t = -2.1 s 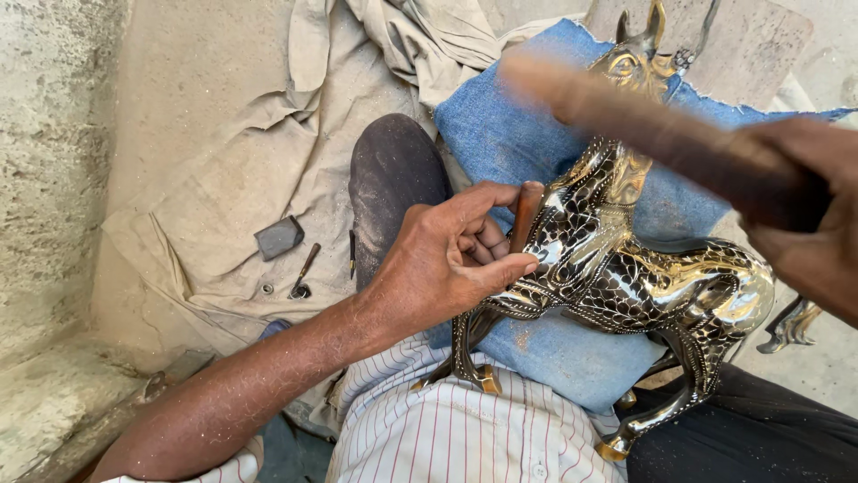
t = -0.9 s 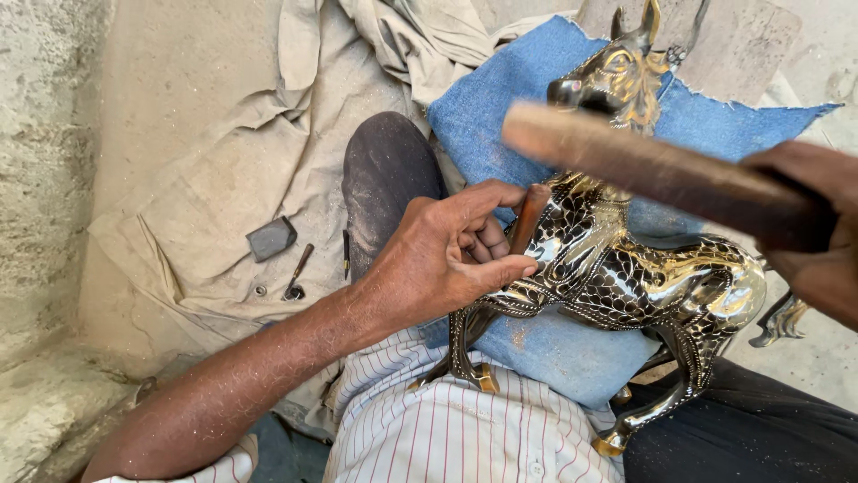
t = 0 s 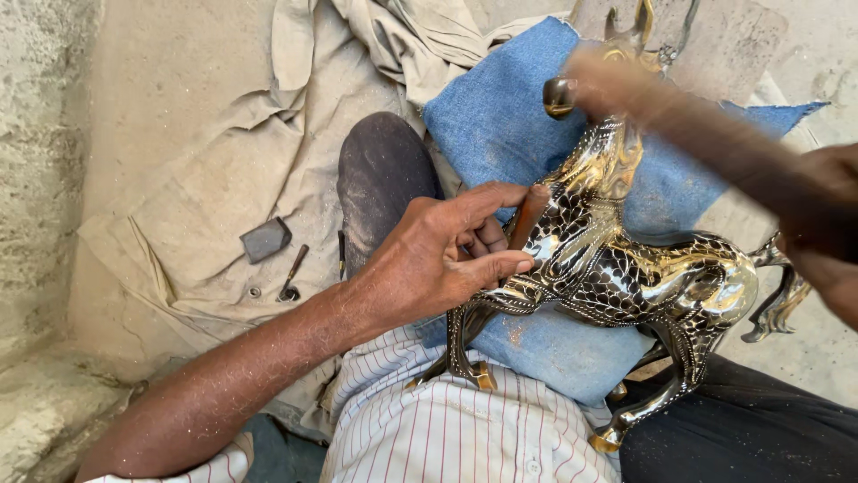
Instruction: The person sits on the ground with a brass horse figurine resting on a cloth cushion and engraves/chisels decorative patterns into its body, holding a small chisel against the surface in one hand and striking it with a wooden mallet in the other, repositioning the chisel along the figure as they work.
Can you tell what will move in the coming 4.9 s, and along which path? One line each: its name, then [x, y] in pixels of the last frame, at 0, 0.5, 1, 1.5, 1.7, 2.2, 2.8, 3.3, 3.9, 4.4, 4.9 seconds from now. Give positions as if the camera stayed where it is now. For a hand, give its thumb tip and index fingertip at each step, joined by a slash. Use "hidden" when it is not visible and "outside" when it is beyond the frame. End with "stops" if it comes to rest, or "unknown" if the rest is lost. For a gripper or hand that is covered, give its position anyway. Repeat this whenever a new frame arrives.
wooden mallet: [717, 150] [699, 246] [781, 375] [680, 348] [722, 362] [692, 350] [814, 378] [706, 363] [690, 363] [768, 372] [808, 371]
small chisel: [528, 219] [531, 235] [597, 283] [601, 288] [601, 288] [604, 290] [613, 297] [613, 303] [616, 312] [614, 251] [575, 239]
left hand: [524, 266]/[533, 195] [523, 278]/[546, 210] [574, 311]/[620, 254] [573, 311]/[628, 263] [569, 314]/[620, 265] [576, 315]/[634, 265] [579, 322]/[636, 273] [579, 318]/[643, 283] [585, 319]/[660, 296] [589, 293]/[635, 234] [562, 277]/[584, 212]
right hand: [747, 247]/[759, 210] [760, 303]/[776, 270] [679, 417]/[718, 380] [677, 423]/[724, 388] [685, 418]/[722, 395] [688, 413]/[725, 396] [684, 413]/[719, 393] [681, 418]/[718, 389] [671, 412]/[711, 409] [687, 423]/[719, 384] [703, 379]/[713, 366]

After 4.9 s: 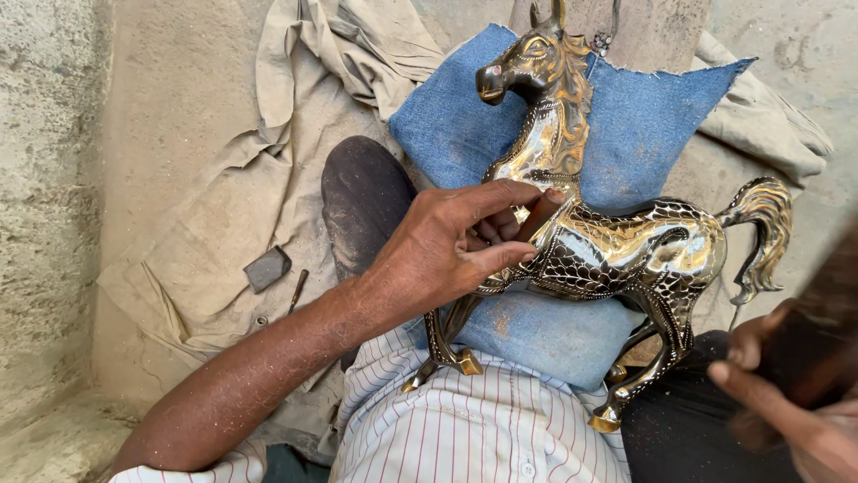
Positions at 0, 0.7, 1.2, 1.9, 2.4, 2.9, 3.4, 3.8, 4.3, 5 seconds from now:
wooden mallet: [821, 335] [727, 204] [779, 193] [702, 225] [701, 244] [800, 206] [728, 230] [809, 220] [752, 212] [781, 207]
small chisel: [539, 217] [543, 219] [557, 227] [551, 217] [556, 221] [558, 223] stops
left hand: [532, 255]/[542, 191] [529, 258]/[541, 204] [542, 265]/[559, 205] [531, 254]/[543, 203] [544, 260]/[556, 208] [543, 263]/[561, 205] [542, 262]/[561, 204] [546, 263]/[563, 215] [541, 265]/[570, 206] [548, 261]/[572, 206]
right hand: [716, 358]/[723, 344] [744, 290]/[742, 269] [742, 302]/[751, 286] [750, 305]/[754, 276] [729, 313]/[722, 273] [745, 318]/[762, 298] [747, 319]/[753, 293] [742, 333]/[740, 299] [739, 326]/[756, 297] [731, 320]/[754, 297]

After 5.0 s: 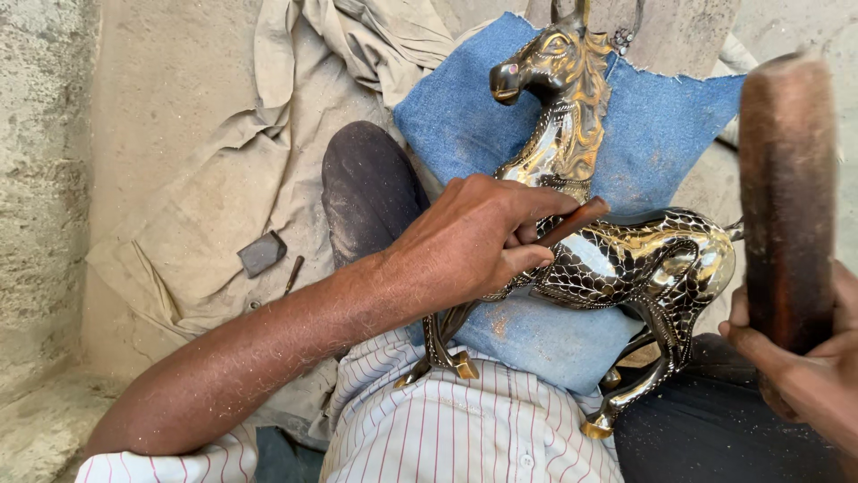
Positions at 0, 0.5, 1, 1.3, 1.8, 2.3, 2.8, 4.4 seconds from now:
wooden mallet: [788, 215] [824, 281] [819, 301] [776, 241] [721, 279] [804, 386] [723, 289] outside
small chisel: [571, 224] [573, 224] [576, 227] [579, 230] [578, 234] [579, 250] [579, 243] hidden
left hand: [552, 262]/[581, 206] [550, 263]/[579, 208] [554, 266]/[583, 209] [557, 271]/[587, 208] [548, 269]/[583, 210] [561, 283]/[598, 224] [559, 279]/[598, 211] [556, 473]/[574, 480]
right hand: [728, 326]/[753, 303] [733, 323]/[751, 303] [731, 316]/[755, 308] [725, 341]/[741, 314] [726, 366]/[749, 324] [740, 365]/[791, 337] [715, 359]/[746, 321] [795, 288]/[834, 244]

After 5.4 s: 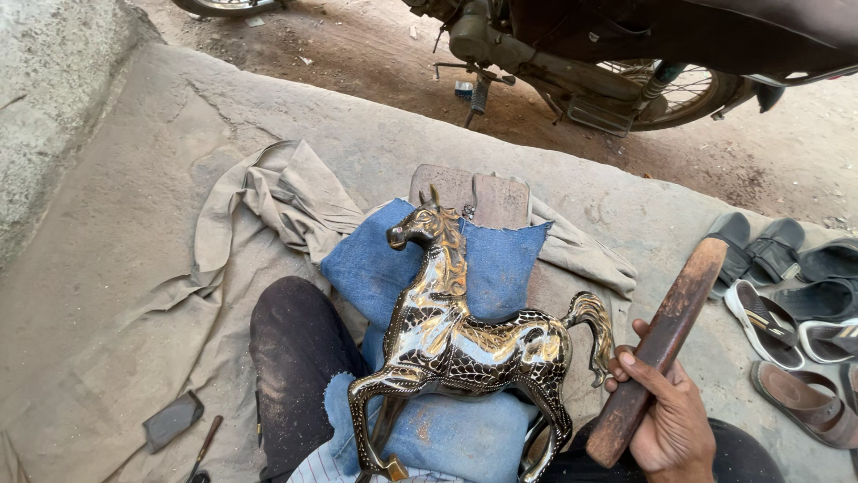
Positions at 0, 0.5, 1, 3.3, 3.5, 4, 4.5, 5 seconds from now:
wooden mallet: [660, 349] [662, 348] [654, 339] hidden [644, 397] [649, 417] [665, 450] [549, 253]

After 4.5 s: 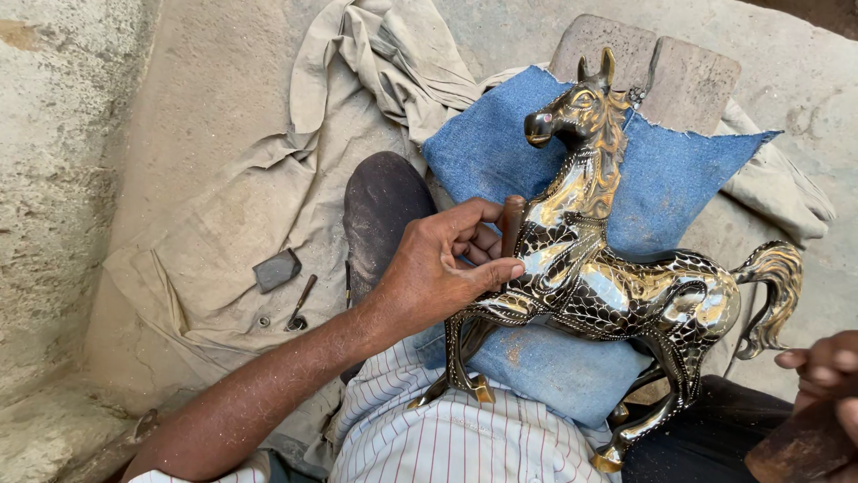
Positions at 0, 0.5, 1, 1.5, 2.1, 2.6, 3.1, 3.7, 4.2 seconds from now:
wooden mallet: [811, 440] [729, 166] [631, 196] [637, 187] [654, 160] [654, 139] [631, 210] [769, 172] [787, 151]
small chisel: [511, 228] [515, 232] [518, 232] [524, 232] [528, 231] [530, 232] [534, 232] [518, 226] [519, 209]
left hand: [520, 269]/[520, 227] [524, 275]/[517, 221] [525, 276]/[517, 222] [527, 274]/[519, 220] [529, 275]/[527, 219] [530, 273]/[533, 217] [533, 274]/[537, 222] [524, 268]/[519, 223] [526, 255]/[526, 202]
right hand: [806, 375]/[826, 344] [725, 282]/[748, 259] [702, 244]/[674, 175] [691, 233]/[679, 167] [689, 248]/[670, 177] [682, 235]/[680, 172] [702, 251]/[713, 181] [730, 287]/[754, 256] [736, 276]/[754, 206]

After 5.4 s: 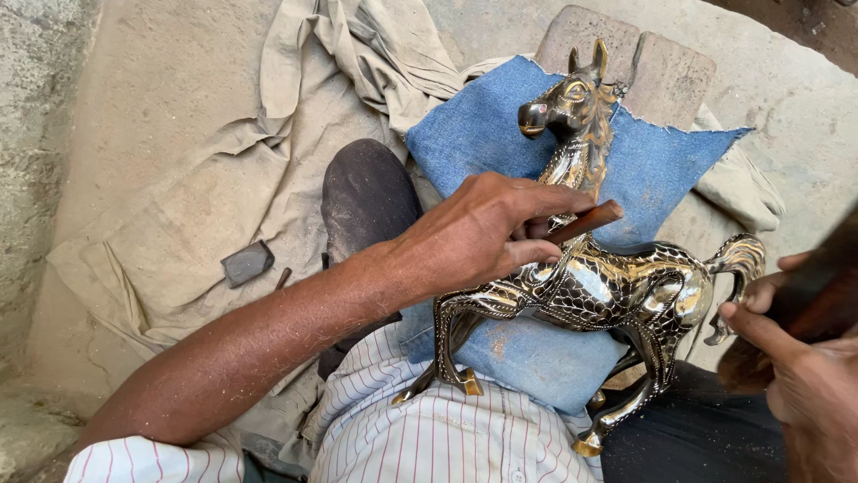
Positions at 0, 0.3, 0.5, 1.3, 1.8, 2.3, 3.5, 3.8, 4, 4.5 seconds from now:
wooden mallet: [811, 302] [792, 355] [787, 349] [740, 255] [731, 263] [775, 249] [673, 278] [787, 257] [730, 252] [683, 254]
small chisel: [581, 225] [586, 187] [519, 177] [568, 250] [561, 241] [564, 241] [565, 243] [563, 238] stops
left hand: [560, 261]/[596, 196] [570, 238]/[604, 165] [524, 232]/[535, 167] [543, 288]/[568, 239] [543, 280]/[566, 229] [543, 277]/[565, 225] [550, 266]/[554, 253] [544, 276]/[565, 231] [538, 270]/[557, 218] [544, 273]/[559, 227]
right hand: [721, 309]/[769, 275] [750, 332]/[783, 327] [764, 322]/[805, 304] [701, 350]/[717, 324] [702, 355]/[714, 318] [711, 351]/[715, 320] [702, 360]/[702, 322] [705, 332]/[728, 304] [699, 344]/[712, 314] [702, 340]/[710, 306]

